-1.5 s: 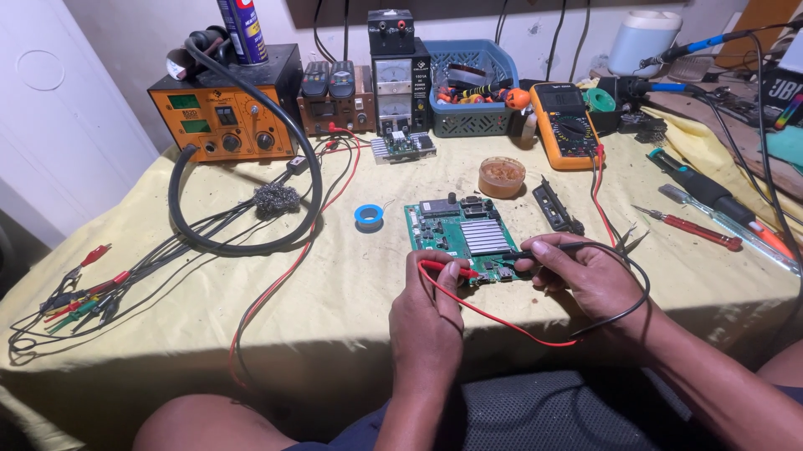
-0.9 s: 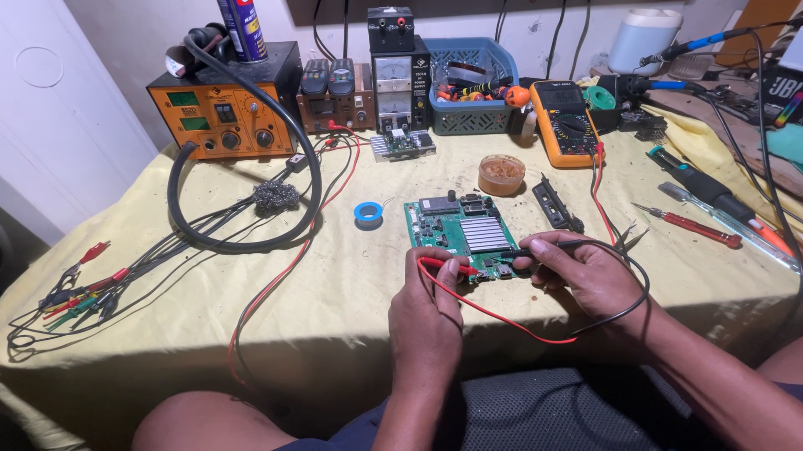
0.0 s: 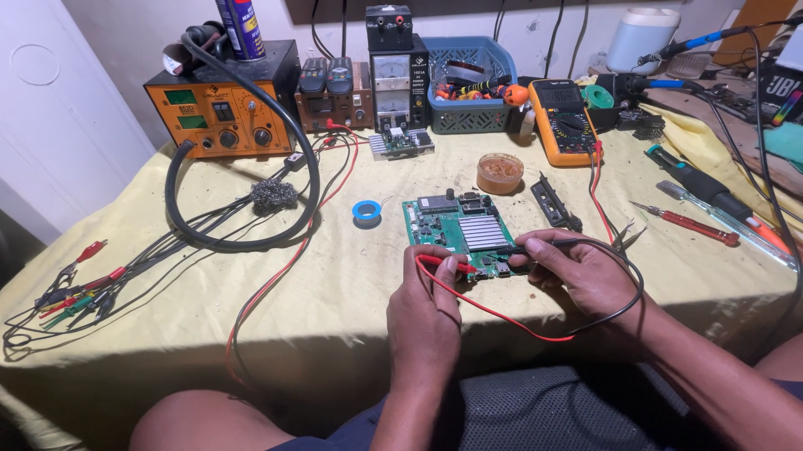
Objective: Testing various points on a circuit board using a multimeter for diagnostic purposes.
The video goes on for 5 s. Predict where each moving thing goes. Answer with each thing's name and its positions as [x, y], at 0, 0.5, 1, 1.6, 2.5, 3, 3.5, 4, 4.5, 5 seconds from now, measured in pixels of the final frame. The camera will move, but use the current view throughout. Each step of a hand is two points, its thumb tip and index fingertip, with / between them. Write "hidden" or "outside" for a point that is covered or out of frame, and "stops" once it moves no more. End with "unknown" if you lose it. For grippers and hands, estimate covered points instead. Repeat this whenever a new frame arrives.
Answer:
black multimeter probe: [533, 247] [536, 246] [540, 247] [551, 247] stops
right hand: [529, 242]/[515, 243] [535, 238]/[517, 241] [539, 236]/[521, 244] [549, 233]/[535, 248] [556, 228]/[547, 246] stops

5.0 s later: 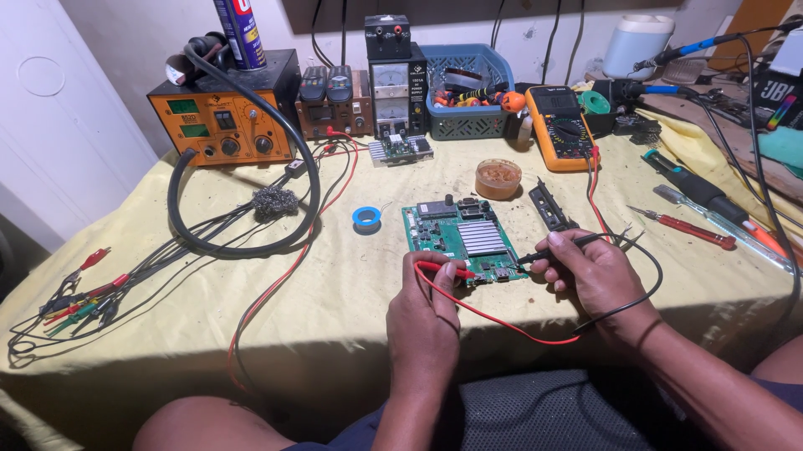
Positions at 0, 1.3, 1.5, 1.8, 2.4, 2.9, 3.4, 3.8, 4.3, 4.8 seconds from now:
black multimeter probe: [552, 252] [552, 254] [552, 254] [557, 252] [557, 253] [557, 253] [558, 246] [549, 233] [547, 232] [527, 217]
right hand: [551, 235]/[539, 251] [552, 236]/[541, 254] [551, 236]/[540, 255] [556, 233]/[545, 252] [553, 234]/[546, 254] [553, 234]/[545, 253] [559, 231]/[546, 246] [549, 220]/[536, 233] [544, 218]/[534, 232] [530, 211]/[512, 214]

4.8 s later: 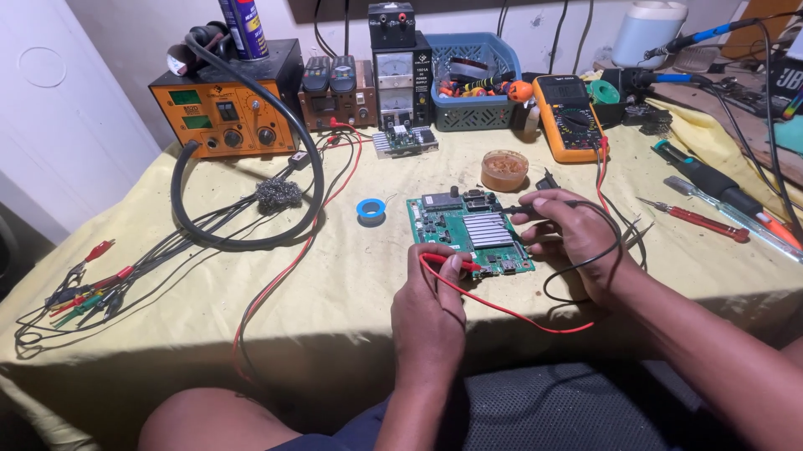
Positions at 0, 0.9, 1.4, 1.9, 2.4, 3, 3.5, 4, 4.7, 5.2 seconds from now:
black multimeter probe: [534, 208] [512, 202] [516, 198] [511, 200] [543, 206] [554, 222] [561, 227] stops
right hand: [537, 202]/[519, 205] [507, 193]/[504, 198] [512, 189]/[509, 196] [506, 191]/[504, 196] [545, 200]/[531, 198] [553, 221]/[538, 214] [560, 226]/[545, 219] stops

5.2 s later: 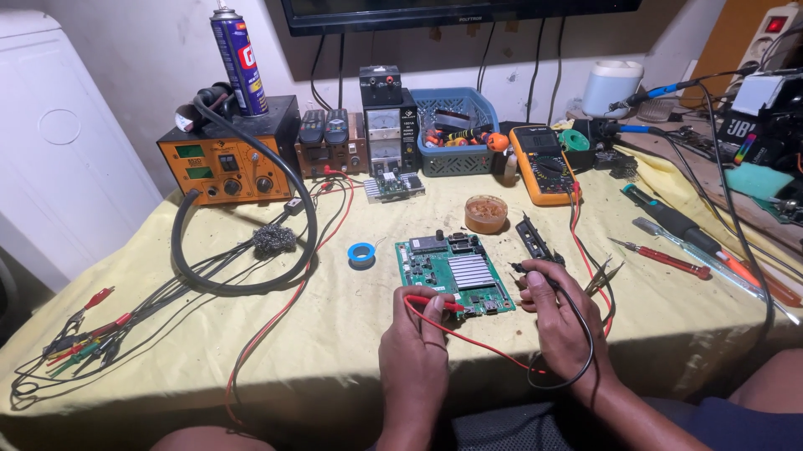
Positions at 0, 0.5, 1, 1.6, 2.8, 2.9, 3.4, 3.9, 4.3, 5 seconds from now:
black multimeter probe: [534, 273] [536, 274] [541, 281] [538, 284] [465, 265] [465, 265] [464, 269] [465, 268] [465, 269] [503, 245]
right hand: [534, 275]/[521, 267] [538, 267]/[527, 266] [539, 264]/[533, 281] [533, 268]/[531, 282] [458, 260]/[456, 264] [457, 260]/[455, 263] [459, 264]/[456, 265] [460, 263]/[456, 265] [460, 262]/[458, 264] [500, 236]/[488, 238]

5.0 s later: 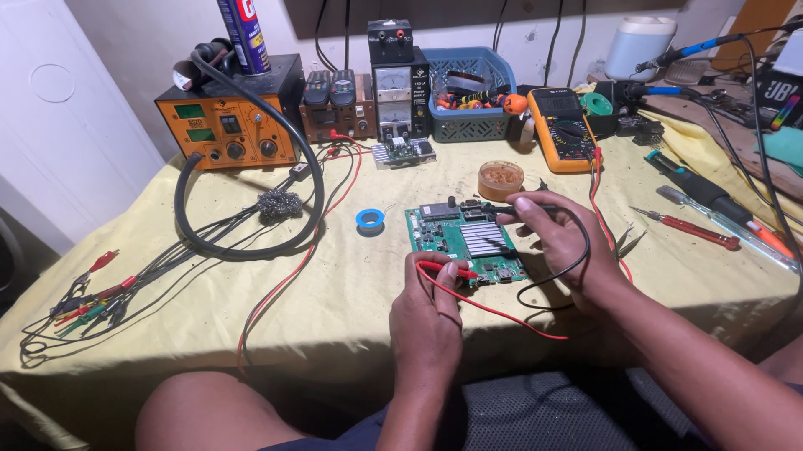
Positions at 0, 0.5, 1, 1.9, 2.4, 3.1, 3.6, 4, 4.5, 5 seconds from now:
red multimeter probe: [447, 269] [401, 233] [406, 229] [411, 233] stops
black multimeter probe: [519, 210] [541, 218] [536, 231] [540, 237] [535, 235] [482, 208] stops
left hand: [445, 262]/[451, 269] [403, 229]/[400, 223] [408, 221]/[417, 227] [410, 225]/[420, 240] [410, 228]/[418, 242] [406, 230]/[419, 236] stops
right hand: [517, 200]/[503, 204] [545, 211]/[535, 208] [538, 226]/[527, 223] [545, 231]/[532, 231] [540, 230]/[528, 229] [481, 211]/[475, 207] [477, 211]/[469, 210] stops

